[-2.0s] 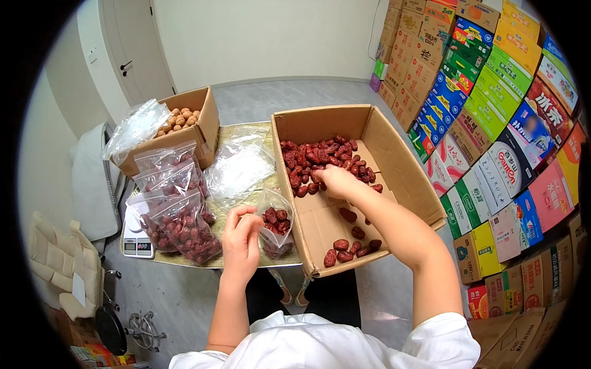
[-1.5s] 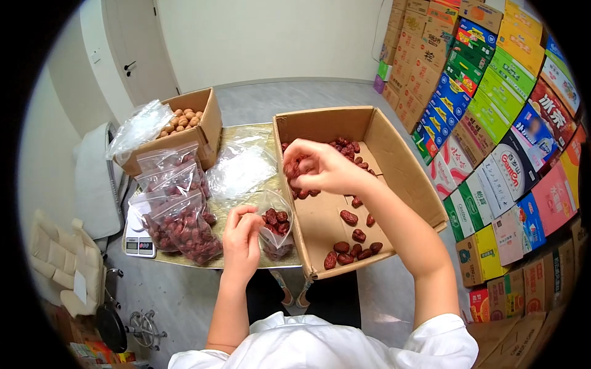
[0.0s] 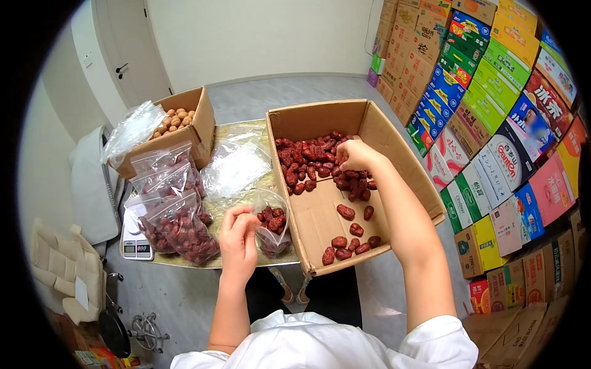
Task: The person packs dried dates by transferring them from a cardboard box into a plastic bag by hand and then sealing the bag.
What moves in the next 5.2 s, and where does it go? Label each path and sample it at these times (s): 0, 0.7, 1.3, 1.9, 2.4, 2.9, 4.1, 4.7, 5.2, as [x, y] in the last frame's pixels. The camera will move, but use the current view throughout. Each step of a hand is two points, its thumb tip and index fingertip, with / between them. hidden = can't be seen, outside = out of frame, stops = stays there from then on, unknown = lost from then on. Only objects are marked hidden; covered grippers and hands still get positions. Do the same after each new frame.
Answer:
handful of dried red dates: [343, 158] [338, 180] [329, 183] [322, 170] [273, 186] hidden hidden hidden hidden
handful of dried red dates: hidden hidden hidden hidden hidden hidden [352, 166] [351, 171] [349, 180]
right hand: [343, 169]/[341, 161] [347, 186]/[339, 177] [342, 194]/[330, 181] [328, 178]/[322, 168] [267, 204]/[253, 180] [269, 214]/[259, 198] [358, 177]/[354, 167] [355, 182]/[355, 171] [349, 185]/[352, 170]

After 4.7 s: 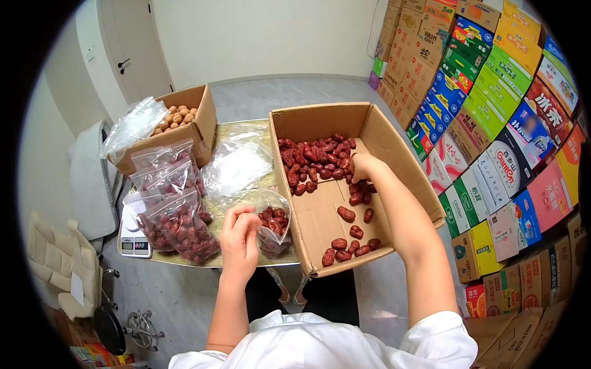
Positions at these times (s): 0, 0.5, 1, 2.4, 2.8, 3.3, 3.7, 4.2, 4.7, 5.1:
handful of dried red dates: [352, 173] [350, 183] [350, 187] hidden hidden hidden hidden hidden hidden hidden
handful of dried red dates: hidden hidden hidden hidden [354, 191] [353, 193] [351, 195] [350, 194] [291, 163] [267, 204]
right hand: [356, 184]/[356, 174] [350, 187]/[353, 173] [346, 183]/[350, 172] [283, 193]/[276, 182] [344, 170]/[344, 165] [350, 194]/[357, 183] [348, 198]/[354, 185] [345, 196]/[348, 185] [287, 177]/[287, 159] [274, 215]/[264, 200]

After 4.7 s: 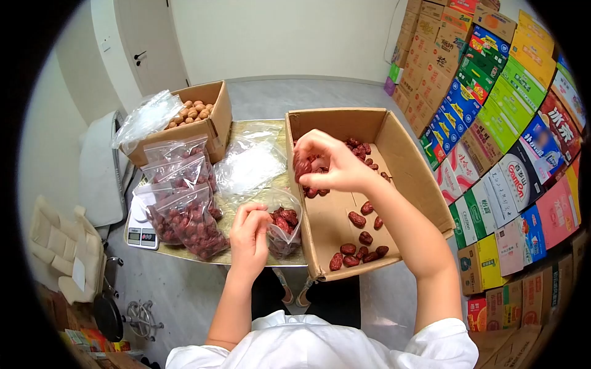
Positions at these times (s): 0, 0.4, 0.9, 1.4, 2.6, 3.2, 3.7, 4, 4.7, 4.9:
clear zip bag of dates: [283, 225] [283, 232] [282, 226] [274, 223] [285, 224] [285, 224] [285, 223] [282, 224] [274, 226] [266, 228]
handful of dried red dates: [307, 166] [280, 206] hidden hidden hidden hidden hidden hidden hidden hidden
handful of dried red dates: hidden hidden hidden hidden [360, 216] [358, 210] [360, 208] [327, 164] hidden hidden
left hand: [262, 221]/[267, 220] [262, 219]/[267, 218] [253, 217]/[259, 216] [283, 247]/[229, 200] [279, 245]/[278, 240] [274, 241]/[276, 239] [274, 241]/[276, 239] [274, 241]/[276, 237] [260, 232]/[259, 230] [239, 224]/[239, 223]
right hand: [302, 179]/[303, 161] [286, 217]/[277, 201] [300, 195]/[282, 194] [290, 195]/[291, 190] [356, 225]/[362, 211] [354, 218]/[352, 207] [360, 214]/[357, 206] [323, 180]/[324, 167] [304, 192]/[291, 190] [295, 201]/[289, 200]

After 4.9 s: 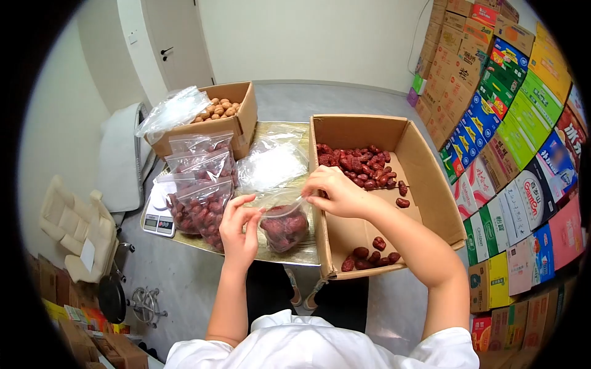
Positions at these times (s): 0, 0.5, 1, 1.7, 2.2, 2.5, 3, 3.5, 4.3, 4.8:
handful of dried red dates: hidden hidden [332, 193] [334, 193] [288, 180] hidden hidden hidden hidden hidden
left hand: [258, 217]/[259, 216] [291, 229]/[276, 201] [291, 232]/[278, 206] [289, 228]/[275, 203] [294, 231]/[277, 204] [293, 232]/[277, 204] [289, 223]/[276, 204] [264, 205]/[264, 204] [256, 207]/[257, 207] [257, 208]/[258, 209]
right hand: [314, 200]/[308, 198] [317, 179]/[317, 175] [343, 201]/[333, 190] [345, 189]/[336, 184] [287, 192]/[278, 173] [294, 202]/[288, 185] [311, 201]/[311, 189] [308, 192]/[310, 187] stops

